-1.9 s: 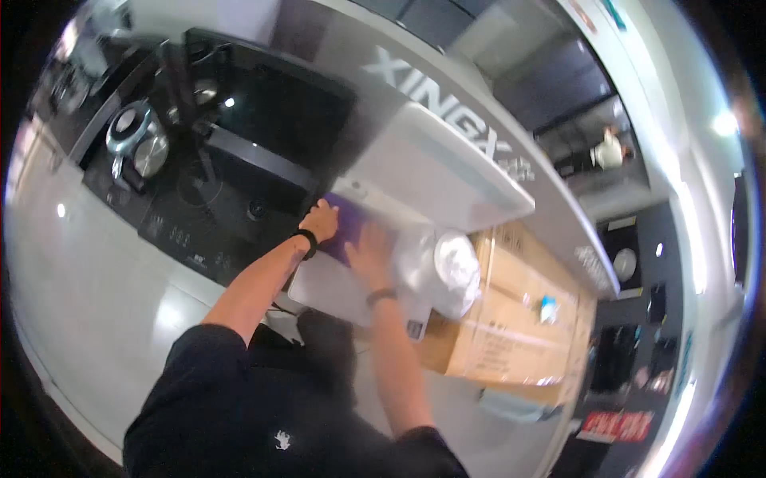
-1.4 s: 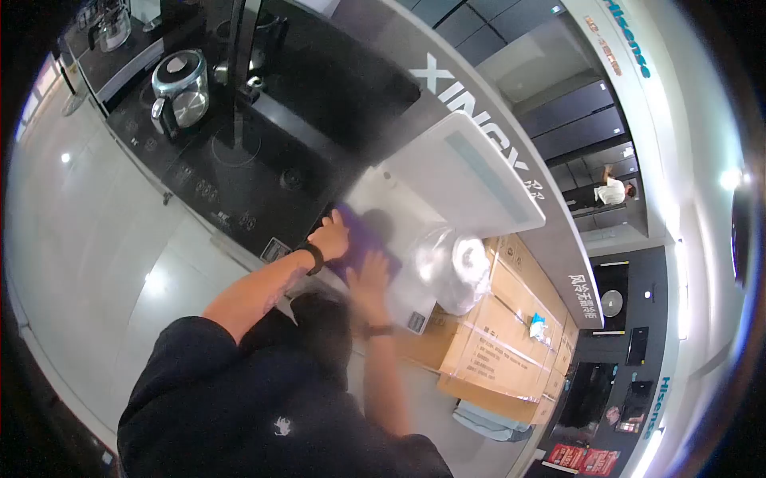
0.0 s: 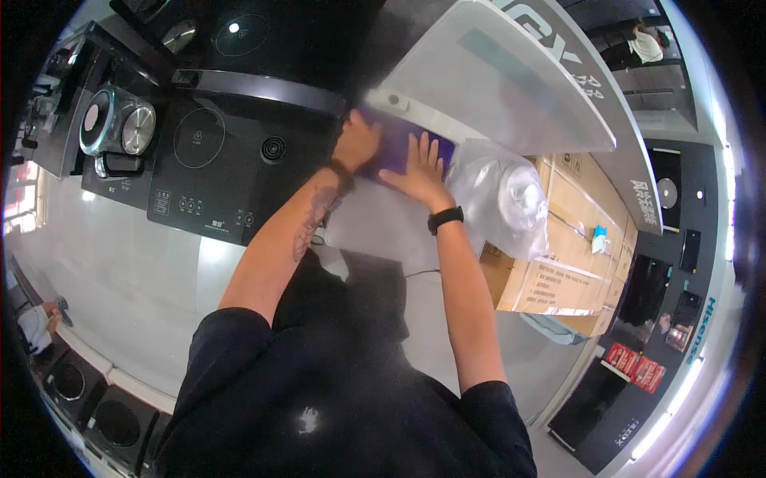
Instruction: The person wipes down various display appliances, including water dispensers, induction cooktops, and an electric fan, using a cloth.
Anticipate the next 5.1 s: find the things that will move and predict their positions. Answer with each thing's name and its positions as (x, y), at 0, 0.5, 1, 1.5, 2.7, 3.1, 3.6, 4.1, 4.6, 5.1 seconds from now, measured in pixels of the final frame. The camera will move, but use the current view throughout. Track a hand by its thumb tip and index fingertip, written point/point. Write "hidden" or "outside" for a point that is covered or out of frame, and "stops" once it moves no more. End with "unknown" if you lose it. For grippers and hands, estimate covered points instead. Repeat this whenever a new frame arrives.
purple cloth: (399, 148) (390, 172) (376, 227) (379, 217) (394, 147) (391, 167) (380, 219) (382, 192) (393, 151) (391, 161)
left hand: (378, 125)/(351, 111) (368, 163)/(343, 142) (354, 223)/(331, 197) (360, 209)/(334, 177) (377, 135)/(348, 111) (373, 158)/(341, 134) (357, 211)/(329, 184) (370, 180)/(336, 155) (376, 123)/(350, 111) (375, 149)/(343, 148)

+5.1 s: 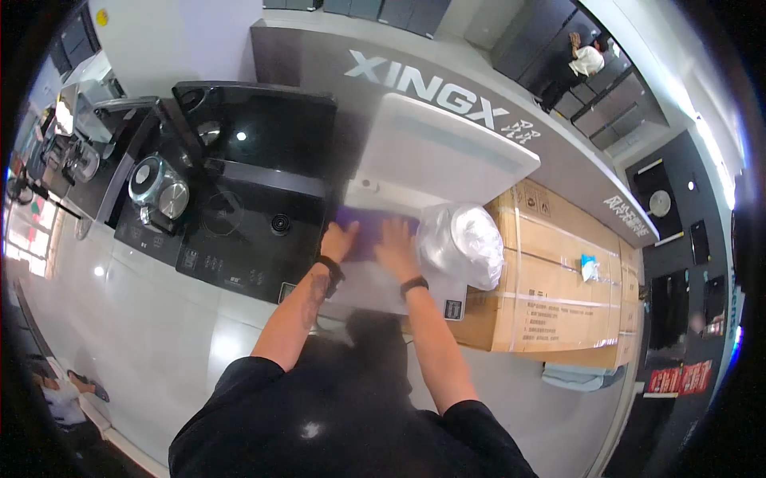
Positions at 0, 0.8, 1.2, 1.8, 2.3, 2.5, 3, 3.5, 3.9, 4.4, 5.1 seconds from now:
purple cloth: (372, 233) (366, 292) (367, 262) (370, 224) (368, 245) (361, 269) (371, 293) (358, 278) (354, 261) (366, 225) (357, 276)
left hand: (358, 223)/(334, 228) (348, 288)/(325, 276) (356, 270)/(331, 240) (365, 241)/(330, 211) (352, 261)/(333, 235) (346, 292)/(342, 262) (378, 318)/(383, 295) (362, 302)/(367, 280) (366, 261)/(369, 237) (377, 239)/(374, 218) (366, 285)/(362, 266)
right hand: (375, 248)/(388, 221) (365, 309)/(379, 285) (362, 271)/(377, 246) (366, 230)/(386, 210) (366, 246)/(386, 228) (361, 272)/(384, 257) (402, 306)/(420, 290) (375, 291)/(385, 271) (377, 244)/(384, 234) (383, 221)/(388, 209) (371, 273)/(372, 256)

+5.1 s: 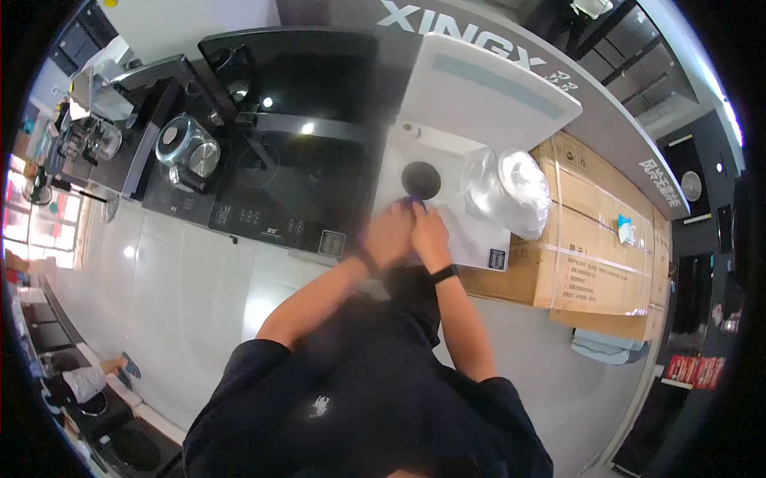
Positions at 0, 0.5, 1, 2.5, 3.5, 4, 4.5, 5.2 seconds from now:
purple cloth: (401, 222) (399, 223) (403, 163) (403, 215) (404, 220) stops
left hand: (410, 231)/(406, 211) (413, 232)/(410, 212) (417, 181)/(412, 158) (397, 236)/(391, 206) (384, 205)/(362, 191) (381, 219)/(375, 218) (377, 220)/(379, 222) (383, 217)/(373, 210)
right hand: (416, 219)/(415, 202) (417, 220)/(421, 205) (418, 170)/(423, 158) (416, 219)/(422, 196) (413, 230)/(422, 205) (421, 234)/(434, 216) (415, 242)/(423, 220) (410, 239)/(419, 213)

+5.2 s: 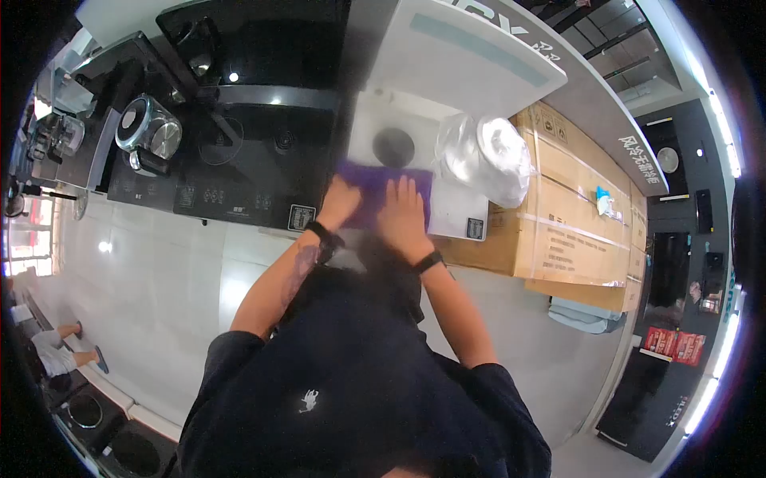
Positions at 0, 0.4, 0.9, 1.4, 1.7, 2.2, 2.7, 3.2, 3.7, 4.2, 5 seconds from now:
purple cloth: (379, 195) (382, 196) (383, 198) (384, 161) (389, 141) (388, 144) (380, 181) (378, 203) (384, 179) (387, 148) (384, 171)
left hand: (354, 187)/(344, 180) (352, 186)/(346, 180) (359, 183)/(341, 178) (361, 136)/(343, 141) (367, 112)/(347, 119) (368, 116)/(351, 124) (354, 158)/(339, 162) (355, 183)/(338, 184) (363, 155)/(347, 153) (369, 122)/(346, 125) (358, 156)/(347, 160)
right hand: (384, 210)/(393, 182) (392, 205)/(402, 178) (378, 199)/(402, 176) (370, 155)/(400, 137) (377, 132)/(404, 118) (379, 138)/(403, 121) (375, 178)/(396, 158) (369, 214)/(390, 187) (365, 184)/(391, 154) (371, 149)/(395, 122) (370, 176)/(392, 149)

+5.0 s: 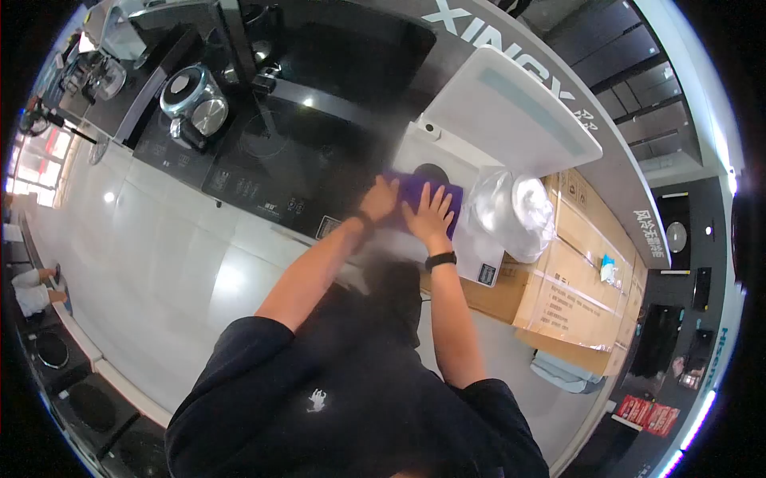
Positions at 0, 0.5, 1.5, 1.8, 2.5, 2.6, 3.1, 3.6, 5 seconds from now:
purple cloth: (416, 203) (400, 242) (467, 274) (461, 277) (301, 229) (281, 229) (206, 210) (192, 193) (128, 147)
left hand: (395, 183)/(382, 184) (381, 242)/(370, 232) (445, 285)/(440, 286) (444, 275)/(443, 275) (274, 242)/(276, 236) (256, 242)/(260, 237) (187, 227)/(194, 226) (172, 192)/(177, 200) (113, 153)/(119, 153)
right hand: (403, 205)/(428, 184) (388, 249)/(404, 223) (462, 283)/(478, 256) (453, 278)/(465, 256) (291, 233)/(294, 201) (273, 233)/(272, 199) (205, 215)/(199, 185) (187, 195)/(200, 171) (136, 153)/(144, 139)

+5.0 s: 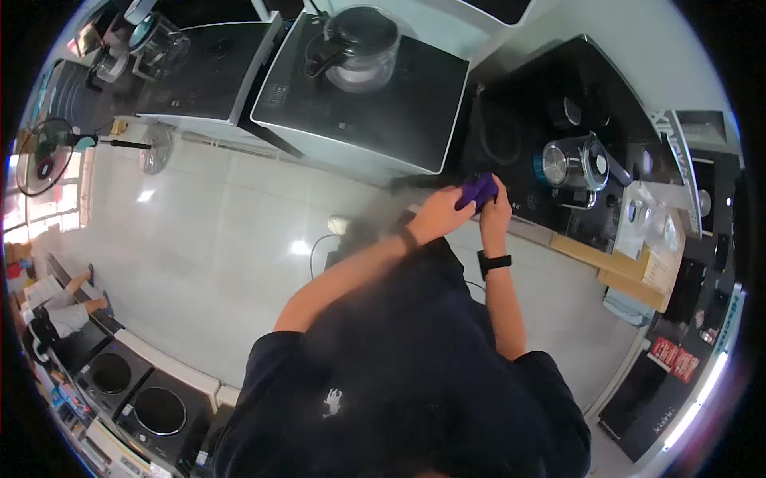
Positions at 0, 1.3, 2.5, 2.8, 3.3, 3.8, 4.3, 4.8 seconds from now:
purple cloth: (476, 190) (304, 138) (199, 123) (167, 117) (138, 122) (196, 118) (221, 102) (229, 79)
left hand: (473, 205)/(464, 200) (271, 163)/(276, 170) (174, 147)/(181, 153) (144, 141)/(153, 144) (127, 146)/(134, 150) (171, 136)/(176, 145) (197, 107)/(196, 129) (204, 83)/(212, 95)
right hand: (489, 199)/(491, 179) (291, 150)/(293, 114) (203, 125)/(207, 92) (167, 121)/(169, 90) (135, 124)/(135, 98) (192, 122)/(200, 92) (222, 97)/(243, 65) (231, 60)/(254, 25)

